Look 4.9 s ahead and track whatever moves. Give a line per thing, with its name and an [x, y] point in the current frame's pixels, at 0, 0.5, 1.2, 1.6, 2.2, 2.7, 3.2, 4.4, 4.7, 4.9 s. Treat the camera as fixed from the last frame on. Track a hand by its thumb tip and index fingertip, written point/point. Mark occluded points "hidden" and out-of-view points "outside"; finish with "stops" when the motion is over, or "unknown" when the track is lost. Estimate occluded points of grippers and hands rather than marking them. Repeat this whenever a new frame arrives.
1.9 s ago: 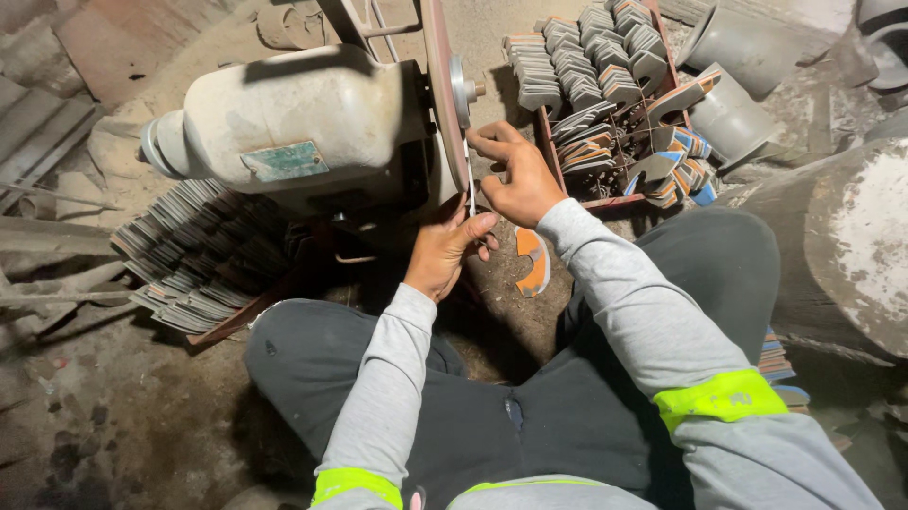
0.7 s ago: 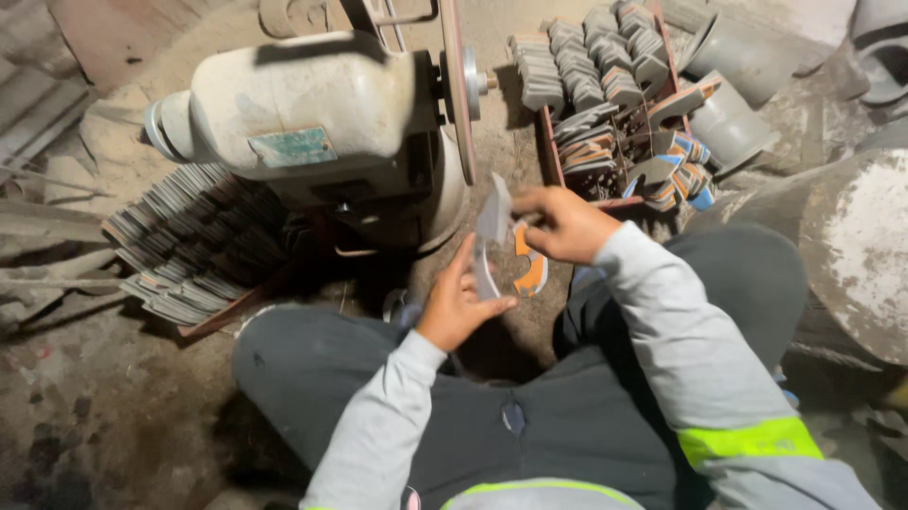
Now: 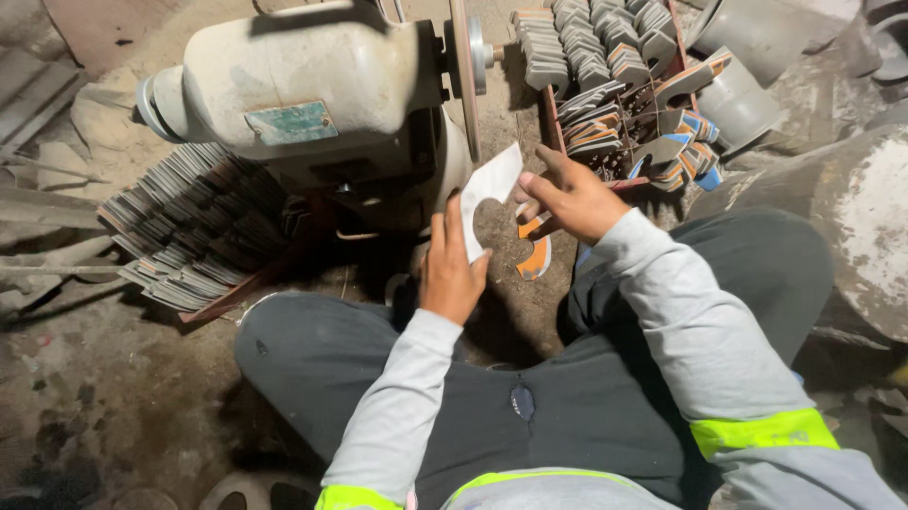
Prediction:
gray hook-shaped plastic piece: [485, 188] [536, 192] [519, 229] [465, 216] [445, 222] [454, 228] [483, 220] [506, 252] [501, 270] [499, 280]
orange hook-shaped plastic piece with gray backing piece: [539, 252] [527, 217] [527, 229] [470, 223] [444, 235] [449, 238] [484, 235] [509, 274] [504, 288] [500, 296]
left hand: [490, 257]/[457, 192] [530, 282]/[517, 218] [517, 296]/[505, 251] [450, 210]/[459, 218] [402, 198]/[417, 192] [414, 195]/[428, 186] [481, 242]/[469, 212] [490, 254]/[498, 236] [508, 265]/[509, 246] [516, 270]/[514, 244]
right hand: [524, 180]/[532, 154] [527, 214]/[539, 199] [511, 244]/[536, 239] [474, 240]/[476, 220] [477, 267]/[482, 242] [471, 273]/[482, 226] [523, 249]/[520, 203] [517, 273]/[512, 249] [518, 294]/[503, 267] [508, 305]/[489, 277]

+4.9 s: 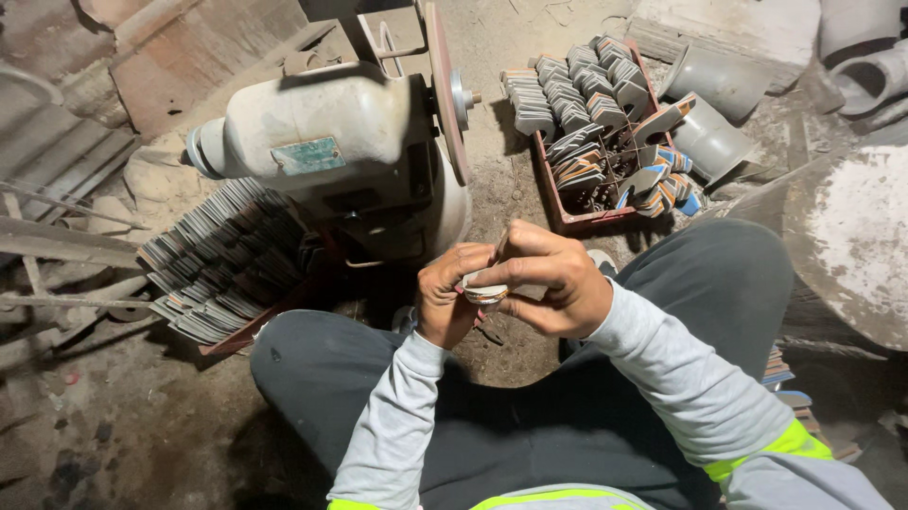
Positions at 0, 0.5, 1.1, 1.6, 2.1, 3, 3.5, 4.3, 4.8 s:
gray hook-shaped plastic piece: [485, 288] [483, 303] [479, 309] [476, 311] [468, 278] [486, 287] [464, 292] [463, 285] [466, 283]
orange hook-shaped plastic piece with gray backing piece: [485, 299] [482, 311] [477, 320] [469, 338] [465, 290] [456, 331] [435, 302] [461, 305] [462, 300]
left hand: [503, 281]/[499, 257] [509, 295]/[507, 276] [510, 305]/[510, 291] [516, 313]/[509, 278] [501, 300]/[494, 267] [508, 320]/[506, 283] [500, 310]/[495, 277] [499, 296]/[495, 277] [496, 295]/[496, 274]
right hand: [493, 308]/[474, 280] [482, 326]/[473, 295] [477, 332]/[480, 298] [486, 336]/[490, 313] [499, 302]/[486, 274] [523, 284]/[518, 271] [509, 309]/[491, 288] [502, 311]/[481, 277] [499, 297]/[484, 275]

